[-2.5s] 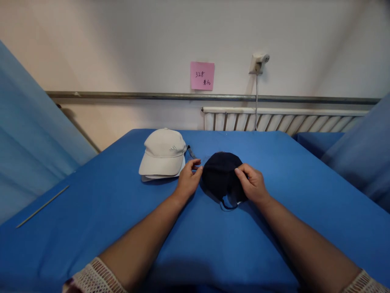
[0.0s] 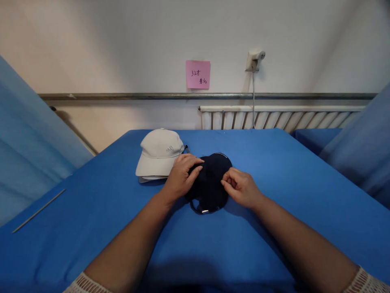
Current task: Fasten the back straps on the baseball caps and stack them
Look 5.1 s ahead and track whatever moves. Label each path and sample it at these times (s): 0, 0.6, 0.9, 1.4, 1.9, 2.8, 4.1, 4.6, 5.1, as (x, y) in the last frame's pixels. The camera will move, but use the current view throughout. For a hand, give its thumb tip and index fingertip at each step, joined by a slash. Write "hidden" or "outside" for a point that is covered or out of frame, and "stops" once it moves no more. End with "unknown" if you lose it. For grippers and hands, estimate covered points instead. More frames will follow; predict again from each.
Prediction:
navy baseball cap: (211, 181) (210, 184) (209, 186) (208, 184) (207, 183) (210, 188) (215, 191) (217, 191) (212, 198)
left hand: (201, 168)/(205, 165) (203, 175)/(208, 170) (204, 173)/(208, 168) (201, 170)/(206, 165) (196, 167)/(202, 161) (194, 166)/(202, 161) (194, 170)/(196, 164) (191, 163)/(190, 170) (197, 166)/(197, 156)
right hand: (224, 182)/(225, 185) (225, 185)/(227, 188) (224, 187)/(228, 190) (231, 175)/(225, 163) (233, 163)/(235, 160) (231, 172)/(228, 173) (233, 179)/(234, 183) (234, 178)/(235, 182) (226, 185)/(228, 190)

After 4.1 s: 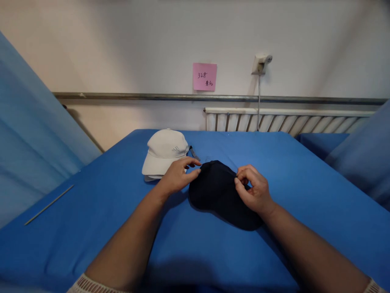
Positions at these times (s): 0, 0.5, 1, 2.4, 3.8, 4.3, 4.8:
navy baseball cap: (221, 192) (223, 192) (218, 198) (218, 207) (221, 199) (210, 211) (211, 211)
left hand: (200, 170)/(202, 165) (197, 164)/(196, 170) (203, 166)/(203, 157) (189, 175)/(191, 176) (196, 167)/(196, 168) (198, 164)/(198, 162) (200, 166)/(201, 165)
right hand: (239, 181)/(239, 185) (239, 180)/(241, 184) (232, 186)/(234, 191) (233, 179)/(230, 178) (240, 177)/(238, 177) (235, 187)/(232, 186) (230, 176)/(231, 179)

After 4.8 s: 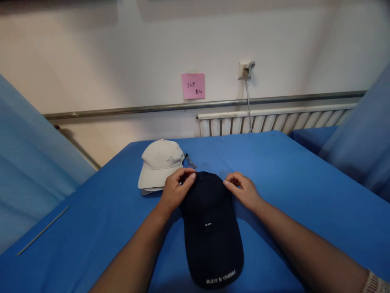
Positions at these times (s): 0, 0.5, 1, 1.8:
left hand: (195, 175)/(196, 173) (196, 183)/(206, 175) (201, 183)/(209, 173) (196, 176)/(200, 169)
right hand: (226, 182)/(227, 184) (228, 181)/(229, 185) (228, 182)/(228, 185) (245, 209)/(246, 217)

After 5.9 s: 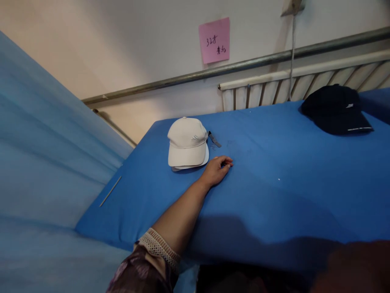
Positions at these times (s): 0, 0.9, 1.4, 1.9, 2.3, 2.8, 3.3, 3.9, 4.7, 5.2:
beige baseball cap: (188, 141) (188, 141) (188, 141) (189, 139) (190, 137) (190, 137) (192, 137) (194, 134) (256, 154) (256, 144)

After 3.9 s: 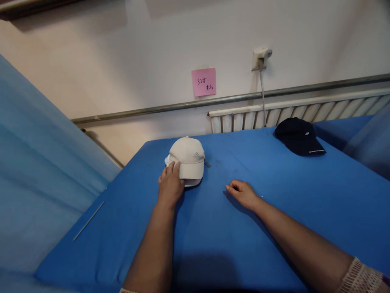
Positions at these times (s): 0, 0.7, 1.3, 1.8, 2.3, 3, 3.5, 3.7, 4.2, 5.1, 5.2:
beige baseball cap: (188, 156) (244, 175) (244, 166) (243, 158) (237, 166) stops
left hand: (180, 178)/(180, 162) (211, 181)/(215, 167) (208, 177)/(208, 170) (232, 163)/(234, 162) (226, 169)/(220, 163) (245, 207)/(249, 198) (243, 196)/(244, 196) (242, 192)/(243, 193) (243, 194)/(244, 195) (241, 190)/(242, 191) (240, 190)/(241, 192)
right hand: (226, 187)/(232, 194) (278, 156)/(256, 159) unknown

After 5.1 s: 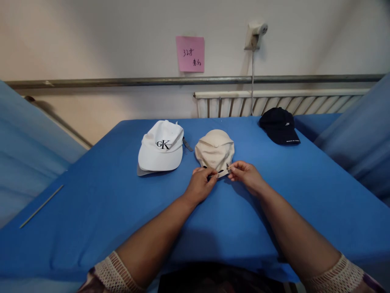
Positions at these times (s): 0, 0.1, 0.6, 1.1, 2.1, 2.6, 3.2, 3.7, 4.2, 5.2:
right hand: (228, 167)/(230, 170) (228, 168)/(230, 170) (228, 168)/(230, 171) (226, 169)/(228, 169) (228, 176)/(224, 171) (229, 178)/(224, 172) (228, 170)/(227, 170) (227, 170)/(227, 169) (227, 171)/(226, 170) (225, 172)/(225, 170)

